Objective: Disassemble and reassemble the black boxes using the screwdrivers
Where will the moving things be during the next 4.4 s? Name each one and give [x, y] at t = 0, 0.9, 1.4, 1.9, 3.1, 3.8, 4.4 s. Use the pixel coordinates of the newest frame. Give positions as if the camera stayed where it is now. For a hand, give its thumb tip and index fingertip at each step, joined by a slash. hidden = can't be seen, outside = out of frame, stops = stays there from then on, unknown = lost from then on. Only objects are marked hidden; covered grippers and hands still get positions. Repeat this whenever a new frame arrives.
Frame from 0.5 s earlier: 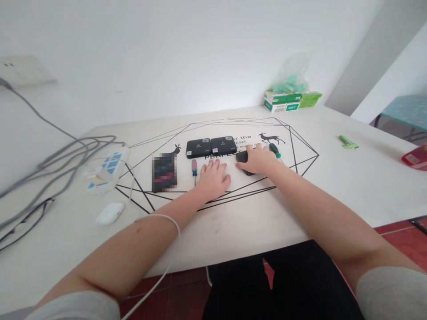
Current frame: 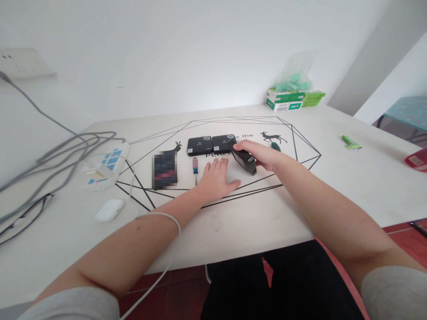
black box with white label: [244, 160] [245, 171] [245, 176] stops
green and black screwdriver: [276, 148] [276, 148] [276, 148] [274, 145] [251, 136] [253, 140] [253, 142]
left hand: [238, 181]/[228, 159] [242, 188]/[234, 160] [242, 192]/[238, 163] [241, 193]/[237, 164] [240, 190]/[235, 162] [229, 167]/[223, 159] [229, 169]/[225, 162]
right hand: [234, 147]/[235, 150] [236, 151]/[237, 158] [236, 154]/[243, 162] [267, 151]/[274, 142] [245, 136]/[246, 121] [245, 140]/[249, 124] [258, 136]/[248, 131]

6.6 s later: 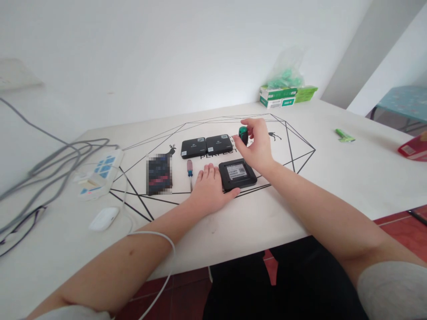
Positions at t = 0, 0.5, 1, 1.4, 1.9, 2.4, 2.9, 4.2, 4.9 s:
green and black screwdriver: [244, 139] [243, 140] [245, 141] [244, 141] [246, 136] [252, 132] [244, 136] [233, 144] [233, 145]
left hand: [237, 187]/[219, 168] [237, 188]/[219, 168] [237, 188]/[218, 168] [237, 188]/[217, 167] [236, 186]/[218, 168] [235, 185]/[219, 172] [224, 173]/[220, 174] [234, 183]/[225, 163] [239, 194]/[229, 166]
right hand: [236, 137]/[239, 124] [233, 137]/[237, 128] [248, 135]/[240, 128] [250, 131]/[241, 129] [240, 133]/[242, 124] [244, 129]/[248, 119] [240, 128]/[249, 120] [230, 143]/[230, 130] [239, 142]/[227, 129]

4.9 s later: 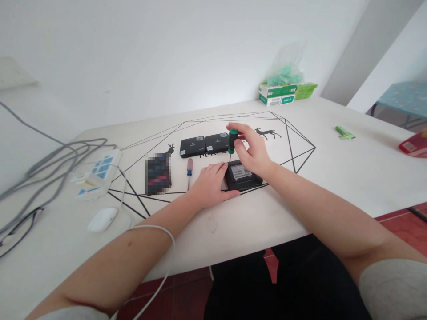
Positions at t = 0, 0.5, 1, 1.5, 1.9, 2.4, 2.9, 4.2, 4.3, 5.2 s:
right hand: [238, 140]/[227, 127] [228, 142]/[230, 127] [235, 139]/[226, 128] [235, 140]/[229, 123] [226, 144]/[227, 129] [235, 139]/[222, 128] [225, 146]/[229, 132] [227, 142]/[227, 129] stops

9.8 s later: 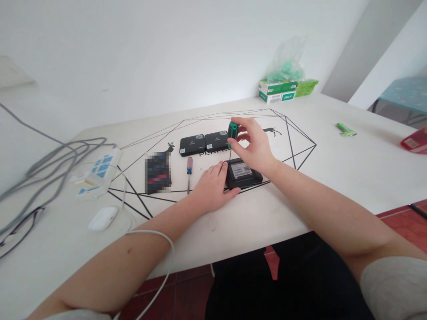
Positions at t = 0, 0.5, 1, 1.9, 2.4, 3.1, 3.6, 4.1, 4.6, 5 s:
right hand: [232, 140]/[229, 121] [233, 143]/[223, 124] [235, 140]/[224, 124] [233, 142]/[226, 125] [240, 137]/[224, 126] [230, 143]/[226, 125] stops

